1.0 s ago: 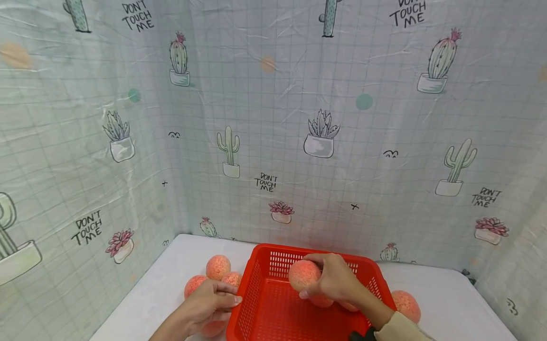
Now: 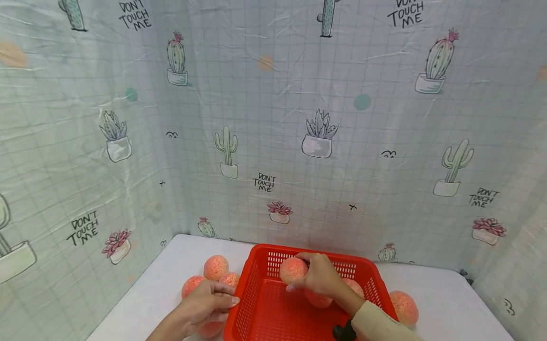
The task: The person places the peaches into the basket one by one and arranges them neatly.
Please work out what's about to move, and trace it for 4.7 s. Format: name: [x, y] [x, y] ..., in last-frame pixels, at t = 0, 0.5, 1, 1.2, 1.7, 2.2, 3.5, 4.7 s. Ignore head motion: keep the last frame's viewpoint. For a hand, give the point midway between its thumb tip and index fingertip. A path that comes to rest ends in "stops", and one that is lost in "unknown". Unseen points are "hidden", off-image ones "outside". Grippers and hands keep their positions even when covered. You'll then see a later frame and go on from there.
pink-yellow peach: [293, 271] [291, 272] [289, 276] [289, 277] [287, 279] [288, 282] stops
right hand: [287, 273] [285, 275] [284, 280] [284, 281] [282, 284] [282, 288] [290, 283] [394, 283]

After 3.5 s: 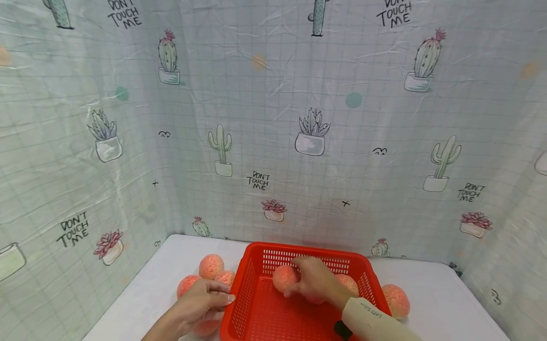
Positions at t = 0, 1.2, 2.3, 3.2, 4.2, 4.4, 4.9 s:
pink-yellow peach: [395, 301] [395, 301] [399, 301] [407, 288] [377, 276] [369, 276] [353, 276]
right hand: [285, 279] [386, 276] [395, 297] [405, 285] [372, 275] [364, 275] [346, 276]

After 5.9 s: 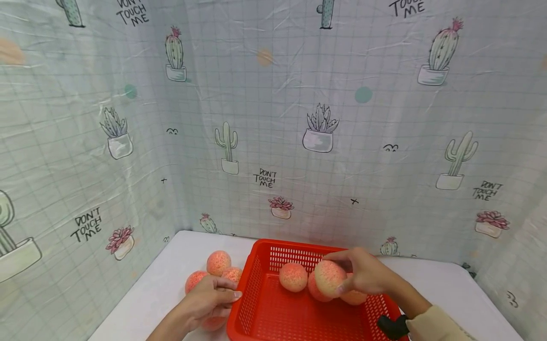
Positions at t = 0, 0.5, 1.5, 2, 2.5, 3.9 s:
pink-yellow peach: [330, 278] [315, 280] [283, 290] [277, 290] [271, 289] [274, 294]
right hand: [326, 279] [308, 280] [277, 290] [272, 292] [266, 289] [272, 286]

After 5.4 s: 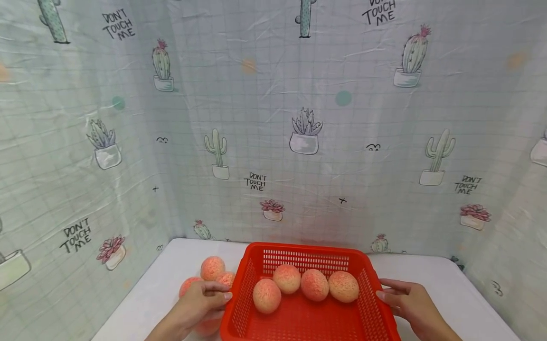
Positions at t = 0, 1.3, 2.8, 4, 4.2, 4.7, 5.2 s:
pink-yellow peach: [191, 289] [196, 290] [209, 271] [260, 272] [268, 274] [287, 283] [295, 290]
left hand: [228, 295] [196, 284] [211, 265] [264, 270] [273, 272] [292, 284] [300, 291]

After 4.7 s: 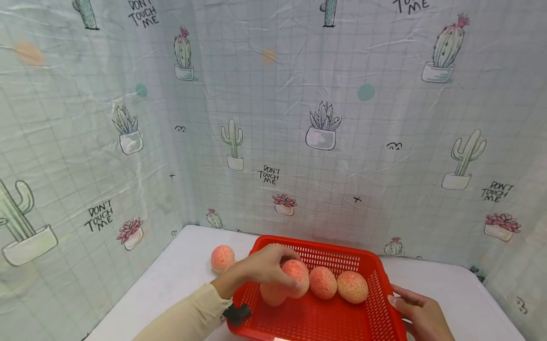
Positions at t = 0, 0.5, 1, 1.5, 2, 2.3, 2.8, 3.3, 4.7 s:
pink-yellow peach: [294, 278] [302, 285] [302, 292] [301, 294] stops
pink-yellow peach: [212, 296] [212, 296] [212, 296] [212, 296] [212, 296] [212, 296] [212, 296] [211, 298] [206, 285]
left hand: [299, 279] [307, 287] [310, 294] [308, 296] [309, 301] [308, 299] [260, 263] [218, 295] [216, 279]

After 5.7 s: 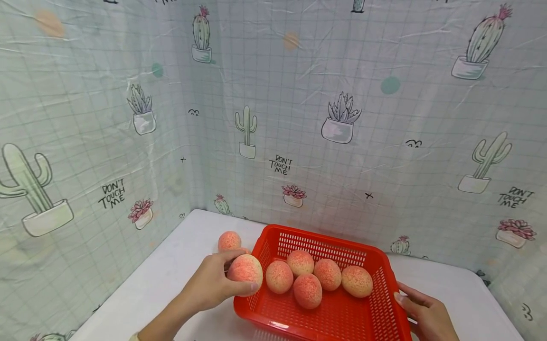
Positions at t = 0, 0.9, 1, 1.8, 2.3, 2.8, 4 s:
pink-yellow peach: [244, 275] [264, 280] [265, 281] [274, 283] [280, 286] [284, 287] [286, 294]
left hand: [251, 270] [273, 279] [273, 280] [284, 283] [289, 285] [292, 287] [294, 302]

